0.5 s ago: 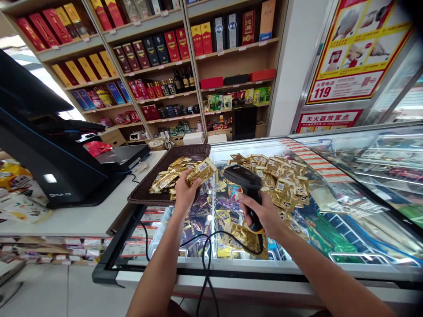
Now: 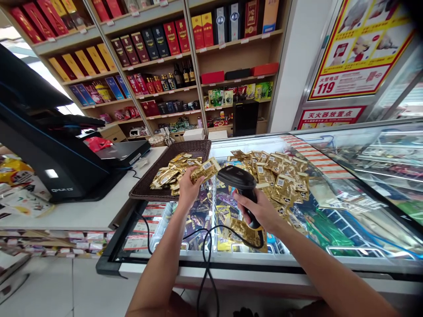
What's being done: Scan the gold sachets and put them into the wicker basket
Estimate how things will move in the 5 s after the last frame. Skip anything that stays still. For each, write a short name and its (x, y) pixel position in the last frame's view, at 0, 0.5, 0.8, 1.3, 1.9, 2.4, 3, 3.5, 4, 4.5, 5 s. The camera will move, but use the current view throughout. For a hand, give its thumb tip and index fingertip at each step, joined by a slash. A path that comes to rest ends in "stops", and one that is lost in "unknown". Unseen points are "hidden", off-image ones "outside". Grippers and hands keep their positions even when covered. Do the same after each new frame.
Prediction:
black barcode scanner: (243, 188) (235, 183) (237, 174) (263, 195) (254, 202) (241, 211) (266, 206) (280, 209) (252, 197) (220, 199) (243, 202)
gold sachet: hidden hidden hidden hidden (202, 179) (199, 179) (159, 181) hidden hidden hidden hidden
gold sachet: (249, 236) (249, 236) (249, 236) (249, 236) (249, 236) (249, 236) (249, 236) (247, 234) (200, 164) (182, 167) hidden
left hand: (204, 177)/(200, 168) (196, 172)/(191, 166) (189, 172)/(182, 164) (257, 223)/(248, 212) (199, 182)/(200, 177) (192, 185)/(194, 176) (154, 173)/(154, 168) (240, 236)/(239, 216) (196, 169)/(199, 174) (178, 164)/(183, 169) unknown
right hand: (234, 195)/(237, 198) (226, 188)/(231, 193) (228, 177)/(234, 184) (252, 198)/(259, 208) (244, 216)/(253, 217) (231, 226)/(237, 223) (255, 218)/(258, 217) (267, 219)/(269, 218) (242, 210)/(250, 211) (210, 216)/(218, 214) (236, 212)/(241, 214)

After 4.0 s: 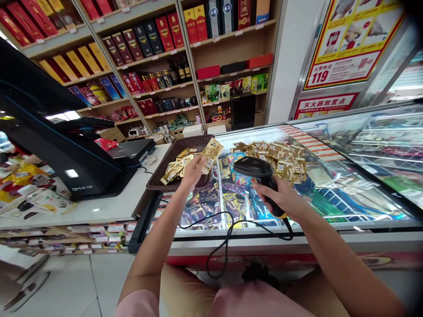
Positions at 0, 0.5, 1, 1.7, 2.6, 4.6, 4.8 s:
black barcode scanner: (258, 175) (232, 179) (251, 181) (301, 155) (238, 156) (251, 167) (254, 166)
gold sachet: (210, 154) (194, 158) hidden hidden hidden hidden hidden
gold sachet: hidden hidden hidden hidden hidden (225, 155) (212, 149)
left hand: (206, 159)/(208, 164) (190, 155)/(193, 161) unknown
right hand: (252, 185)/(258, 188) (226, 192)/(231, 192) (246, 189)/(250, 192) (289, 160)/(297, 165) (231, 163)/(239, 166) (245, 172)/(252, 180) (248, 172)/(253, 179)

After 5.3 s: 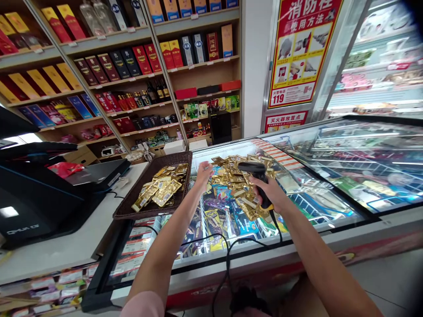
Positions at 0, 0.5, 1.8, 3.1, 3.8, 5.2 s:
black barcode scanner: (257, 175) (265, 174) (240, 172) (227, 177) (228, 182) (229, 188)
gold sachet: hidden hidden hidden (200, 174) (152, 190) hidden
left hand: (211, 165)/(209, 163) (235, 169)/(232, 172) (195, 172)/(194, 169) (193, 175)/(192, 174) (154, 182)/(147, 178) (194, 174)/(194, 177)
right hand: (248, 178)/(256, 186) (257, 178)/(263, 185) (232, 177)/(240, 182) (220, 185)/(227, 189) (222, 187)/(228, 191) (223, 195)/(230, 202)

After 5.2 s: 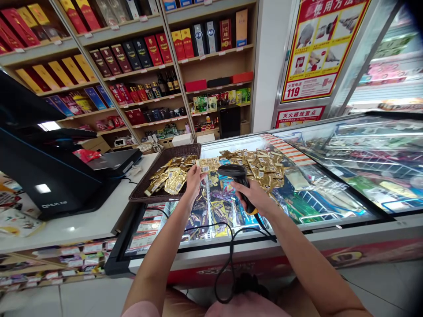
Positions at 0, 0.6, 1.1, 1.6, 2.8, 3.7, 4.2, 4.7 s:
black barcode scanner: (237, 177) (245, 175) (282, 172) (263, 174) (270, 173) (275, 176) (236, 181) (246, 180)
gold sachet: (208, 165) (173, 162) hidden hidden hidden hidden hidden hidden
gold sachet: hidden hidden hidden hidden hidden (227, 176) (209, 175) hidden
left hand: (203, 164)/(203, 167) (176, 162)/(170, 159) (254, 189)/(248, 189) (215, 169)/(215, 167) (216, 163)/(217, 162) (224, 179)/(223, 175) (206, 176)/(205, 173) (186, 165)/(183, 162)
right hand: (231, 183)/(238, 191) (239, 181)/(244, 188) (271, 174)/(278, 182) (255, 178)/(262, 185) (261, 177)/(267, 185) (266, 180)/(272, 188) (232, 188)/(239, 193) (239, 186)/(247, 192)

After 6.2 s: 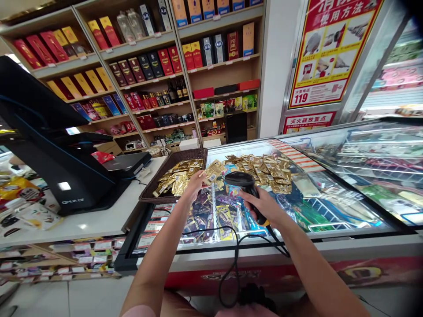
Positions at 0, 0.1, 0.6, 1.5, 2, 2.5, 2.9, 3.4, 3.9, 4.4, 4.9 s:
black barcode scanner: (245, 186) (235, 187) (233, 186) (291, 178) (284, 180) (255, 179) (260, 179) (240, 156) (224, 149) (224, 148) (231, 141)
gold sachet: hidden hidden hidden hidden hidden (224, 181) (229, 178) (226, 171) (204, 154) stops
left hand: (209, 172)/(210, 174) (206, 172)/(207, 175) (204, 173)/(204, 176) (238, 167)/(236, 170) (238, 172)/(235, 171) (220, 176)/(218, 177) (231, 186)/(224, 182) (222, 173)/(221, 170) (203, 156)/(201, 157) (200, 156)/(198, 157) (199, 156)/(196, 157)
right hand: (239, 192)/(246, 198) (231, 196)/(238, 201) (228, 195)/(234, 201) (281, 181)/(286, 190) (275, 182)/(281, 191) (248, 183)/(254, 190) (253, 184)/(259, 189) (233, 161)/(240, 165) (218, 156)/(225, 158) (220, 153)/(225, 157) (227, 149)/(235, 154)

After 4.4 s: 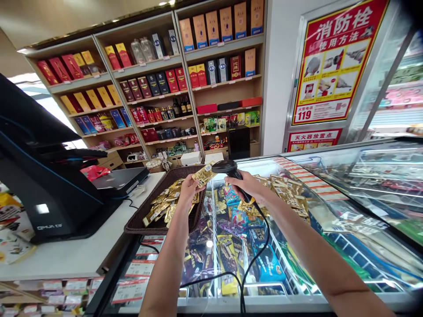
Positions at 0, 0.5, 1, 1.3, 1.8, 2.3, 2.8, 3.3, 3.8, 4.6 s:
black barcode scanner: (229, 172) (238, 166) (242, 165) (265, 153) (260, 154) (257, 155) (239, 169) (239, 170) (254, 158) (266, 149)
gold sachet: hidden hidden hidden (239, 175) (237, 174) (227, 169) (206, 173) (206, 176) hidden hidden
left hand: (202, 178)/(199, 178) (200, 178)/(197, 178) (194, 180)/(194, 179) (198, 178)/(195, 172) (242, 177)/(230, 179) (226, 172)/(224, 171) (199, 179)/(195, 183) (199, 181)/(196, 183) (199, 174)/(195, 169) unknown
right hand: (225, 179)/(231, 182) (233, 176)/(243, 181) (237, 174)/(247, 178) (257, 161)/(266, 166) (253, 163)/(261, 167) (250, 167)/(259, 169) (232, 178)/(243, 184) (230, 177)/(242, 183) (246, 165)/(256, 171) (257, 159)/(265, 163)

